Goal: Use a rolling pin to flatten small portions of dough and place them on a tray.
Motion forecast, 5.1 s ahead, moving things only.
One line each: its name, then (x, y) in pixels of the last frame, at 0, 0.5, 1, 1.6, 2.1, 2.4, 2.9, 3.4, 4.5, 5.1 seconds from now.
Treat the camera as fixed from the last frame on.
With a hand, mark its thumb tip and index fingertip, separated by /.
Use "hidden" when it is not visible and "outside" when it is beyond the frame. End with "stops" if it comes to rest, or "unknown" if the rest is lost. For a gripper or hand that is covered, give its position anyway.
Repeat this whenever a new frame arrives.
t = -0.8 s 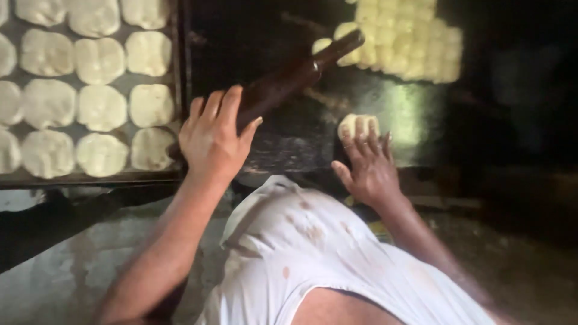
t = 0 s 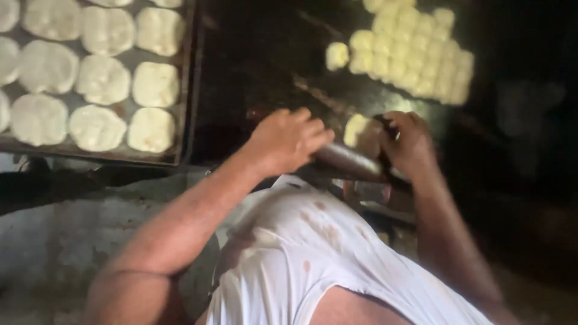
dark wooden rolling pin: (339, 157) (214, 149) (188, 144) (270, 125) (329, 94) (360, 129) (357, 151) (332, 188) (274, 198) (357, 156)
small pale dough portion: (361, 132) (284, 62) hidden hidden hidden hidden hidden hidden hidden hidden
small pale dough portion: (337, 56) hidden hidden (424, 112) (372, 138) (369, 134) (369, 134) (370, 154) (398, 132) (398, 132)
left hand: (310, 158)/(329, 131) (192, 182)/(170, 140) (162, 176)/(140, 141) (237, 145)/(227, 105) (301, 125)/(295, 88) (332, 137)/(330, 103) (329, 159)/(343, 130) (291, 204)/(291, 162) (249, 223)/(244, 188) (299, 186)/(288, 148)
right hand: (384, 130)/(387, 125) (298, 45)/(302, 25) unknown

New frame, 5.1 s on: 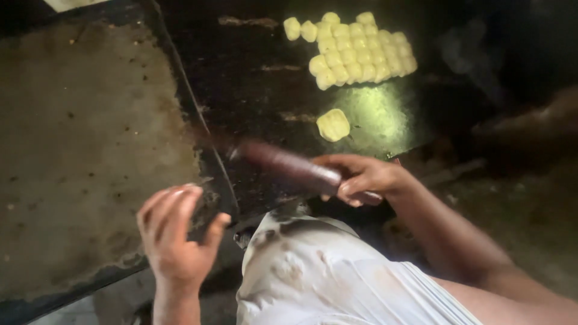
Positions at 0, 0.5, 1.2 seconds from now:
dark wooden rolling pin: (287, 166) (302, 115) (226, 126)
left hand: (235, 219)/(207, 195) (175, 209)/(196, 210) (100, 204)/(130, 197)
right hand: (344, 192)/(313, 169) (333, 160)/(324, 138) (257, 157)/(245, 130)

